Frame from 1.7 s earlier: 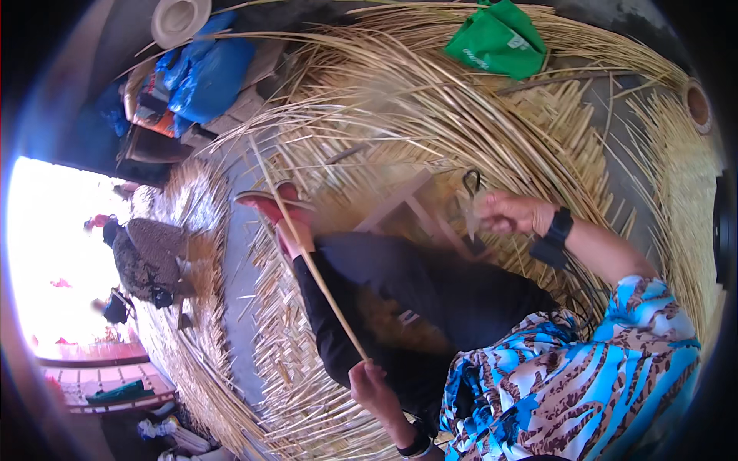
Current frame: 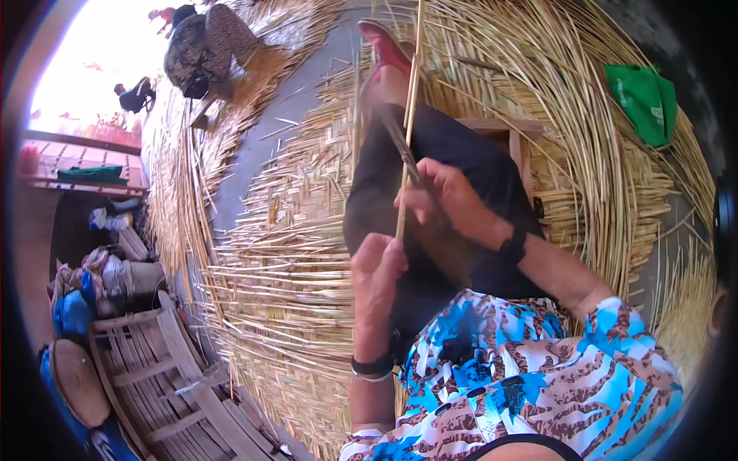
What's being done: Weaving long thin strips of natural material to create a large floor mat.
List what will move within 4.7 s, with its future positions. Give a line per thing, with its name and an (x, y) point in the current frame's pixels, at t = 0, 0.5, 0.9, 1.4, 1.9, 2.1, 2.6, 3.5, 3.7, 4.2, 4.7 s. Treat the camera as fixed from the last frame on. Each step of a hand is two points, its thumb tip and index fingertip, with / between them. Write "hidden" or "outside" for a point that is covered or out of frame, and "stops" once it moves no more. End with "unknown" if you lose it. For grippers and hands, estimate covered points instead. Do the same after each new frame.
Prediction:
black-handled scissors: (409, 161) (440, 200) (429, 184) (446, 197) (439, 198) (446, 196) (466, 172) (511, 153) (532, 135) (557, 127) (544, 129)
long flattened reed strip: (405, 179) (430, 192) (422, 190) (437, 192) (431, 193) (427, 197) (433, 202) (446, 217) (459, 213) (494, 196) (497, 191)
left hand: (395, 240)/(398, 253) (417, 249)/(406, 256) (400, 253)/(394, 259) (406, 253)/(401, 260) (403, 254)/(399, 265) (391, 252)/(387, 265) (402, 248)/(392, 264) (432, 222)/(414, 232) (410, 263)/(399, 260) (440, 256)/(435, 248) (450, 255)/(447, 255)
right hand: (415, 190)/(412, 186) (424, 219)/(432, 216) (415, 217)/(423, 208) (431, 217)/(436, 211) (430, 223)/(434, 214) (431, 223)/(436, 216) (442, 199)/(450, 196) (489, 169)/(491, 162) (510, 150)/(510, 148) (535, 138)/(537, 135) (524, 142)/(528, 138)

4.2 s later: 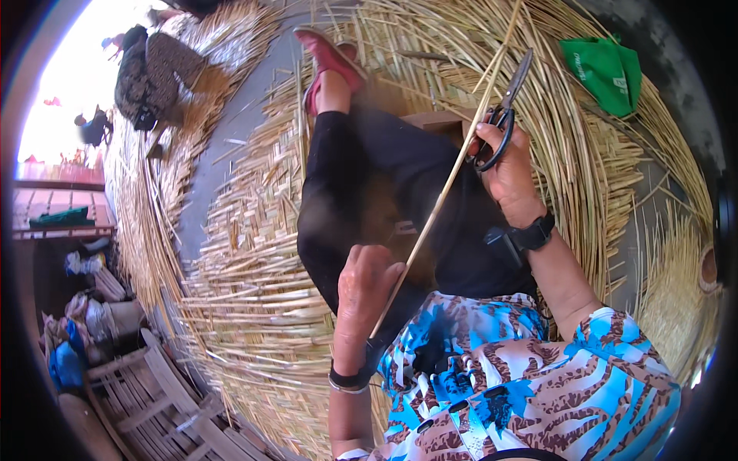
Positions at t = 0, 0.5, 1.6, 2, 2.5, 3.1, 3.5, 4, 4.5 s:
black-handled scissors: (505, 108) (491, 112) (486, 118) (475, 123) (476, 126) (417, 182) (398, 186) (405, 235) hidden
long flattened reed strip: (444, 194) (447, 187) (443, 180) (439, 181) (428, 199) (396, 208) (387, 192) (337, 204) (340, 200)
left hand: (397, 265)/(390, 258) (407, 262)/(404, 262) (396, 260)/(388, 260) (417, 246)/(405, 245) (399, 244)/(401, 261) (373, 284)/(367, 288) (386, 244)/(380, 254) (335, 252)/(333, 266) (337, 251)/(335, 266)
right hand: (481, 124)/(484, 120) (470, 131)/(474, 126) (465, 140)/(467, 134) (450, 150)/(455, 140) (455, 156)/(455, 141) (401, 216)/(406, 203) (392, 221)/(397, 211) (421, 240)/(413, 283) unknown

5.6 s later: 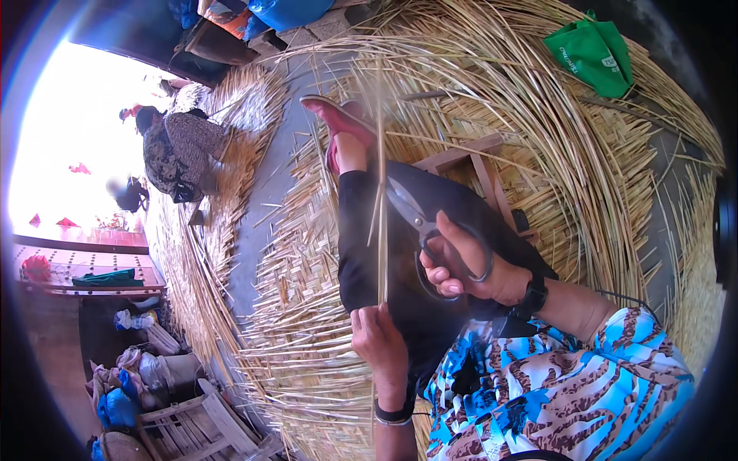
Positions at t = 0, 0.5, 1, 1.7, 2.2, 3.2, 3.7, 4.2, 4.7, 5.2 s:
black-handled scissors: (427, 229) (425, 232) (445, 185) (472, 93) (543, 185) (538, 180) stops
long flattened reed strip: (382, 259) (374, 263) (389, 267) (376, 288) (368, 271) (384, 282) (391, 269) (389, 273) (387, 267) (346, 298)
left hand: (381, 305)/(380, 318) (376, 319)/(377, 330) (382, 333)/(384, 346) (375, 362)/(373, 366) (374, 339)/(376, 346) (381, 339)/(387, 349) (382, 330)/(387, 336) (378, 320)/(389, 328) (366, 311)/(366, 318) (315, 330)/(317, 324)
right hand: (444, 210)/(431, 267) (442, 214)/(434, 260) (464, 162)/(450, 221) (489, 76)/(467, 117) (546, 171)/(553, 156) (374, 261)/(378, 276) (387, 197)/(389, 213) (382, 251)/(380, 255) (387, 248)/(384, 253) (339, 303)/(336, 309)

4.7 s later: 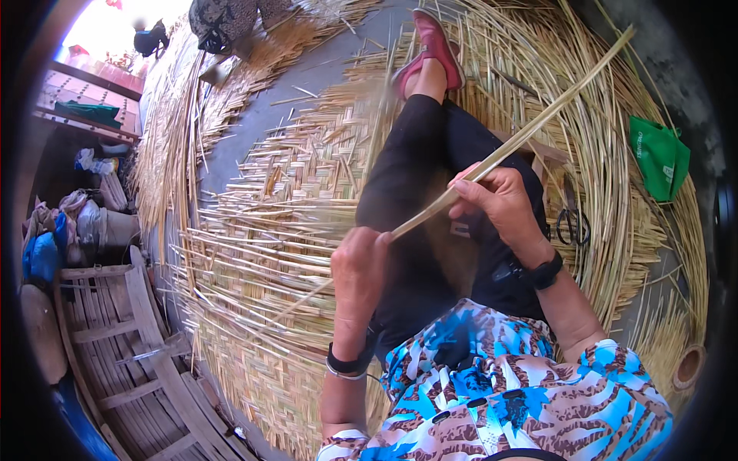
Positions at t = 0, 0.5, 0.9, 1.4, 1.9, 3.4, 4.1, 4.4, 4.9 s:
black-handled scissors: (571, 212) (571, 212) (571, 212) (571, 212) (571, 212) (561, 207) (512, 222) (468, 256) (477, 247)
long flattened reed strip: (444, 201) (409, 206) (159, 336) (336, 179) (471, 177) (488, 158) (409, 150) (408, 158) (419, 158)
left hand: (387, 237)/(382, 244) (343, 229)/(346, 223) (157, 342)/(165, 324) (336, 303)/(329, 300) (431, 250)/(424, 259) (436, 226)/(424, 239) (383, 204)/(374, 219) (384, 204)/(374, 222) (394, 202)/(385, 220)
right hand: (464, 180)/(452, 184) (407, 207)/(393, 213) (332, 288)/(321, 297) (380, 257)/(371, 243) (453, 223)/(453, 224) (565, 224)/(571, 213) (540, 225)/(496, 253) (489, 243)/(455, 289) (491, 241)/(462, 281)

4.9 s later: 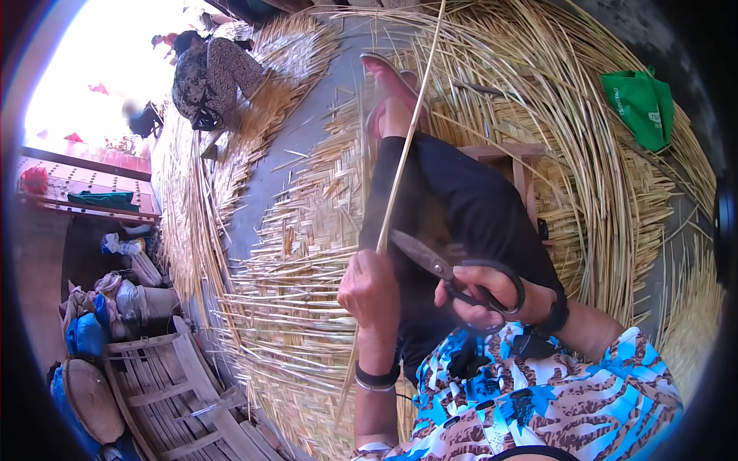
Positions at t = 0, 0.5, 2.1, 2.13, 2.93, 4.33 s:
black-handled scissors: (450, 274) (449, 268) (482, 199) (483, 197) (550, 130) (587, 128)
long flattened reed strip: (390, 207) (393, 207) (411, 199) (412, 198) (443, 198) (394, 221)
left hand: (377, 251)/(374, 267) (384, 254)/(380, 262) (389, 285)/(387, 296) (389, 286)/(388, 296) (392, 317)/(389, 323) (358, 343)/(356, 351)
right hand: (460, 267)/(443, 305) (467, 259)/(447, 299) (487, 187)/(452, 227) (488, 184)/(453, 224) (544, 118)/(505, 144) (571, 110)/(571, 131)

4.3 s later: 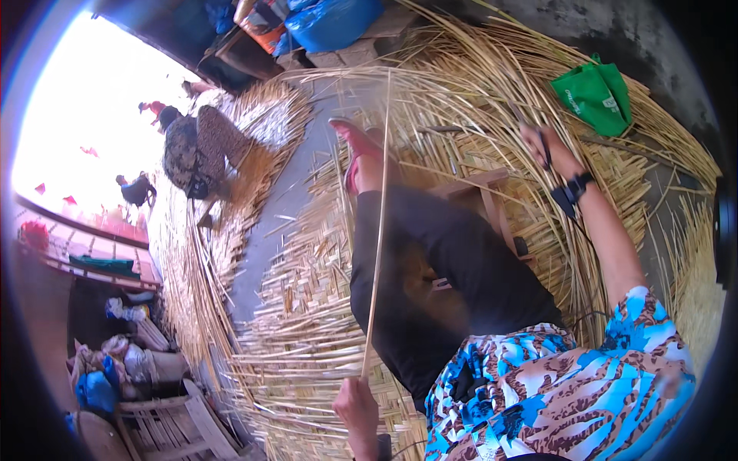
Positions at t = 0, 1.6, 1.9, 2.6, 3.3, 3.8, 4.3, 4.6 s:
long flattened reed strip: (377, 265) hidden hidden (300, 343) (289, 314) (325, 336) (340, 333) (359, 325)
bunch of loose mat strip ends: hidden hidden (286, 384) (293, 372) (281, 359) (245, 389) (252, 373) (252, 373)
left hand: (360, 380)/(360, 387) (271, 416)/(269, 418) (322, 379)/(324, 378) (334, 354)/(336, 355) (330, 343)/(335, 347) (333, 359)/(329, 357) (354, 380)/(356, 384) (374, 393)/(375, 397)

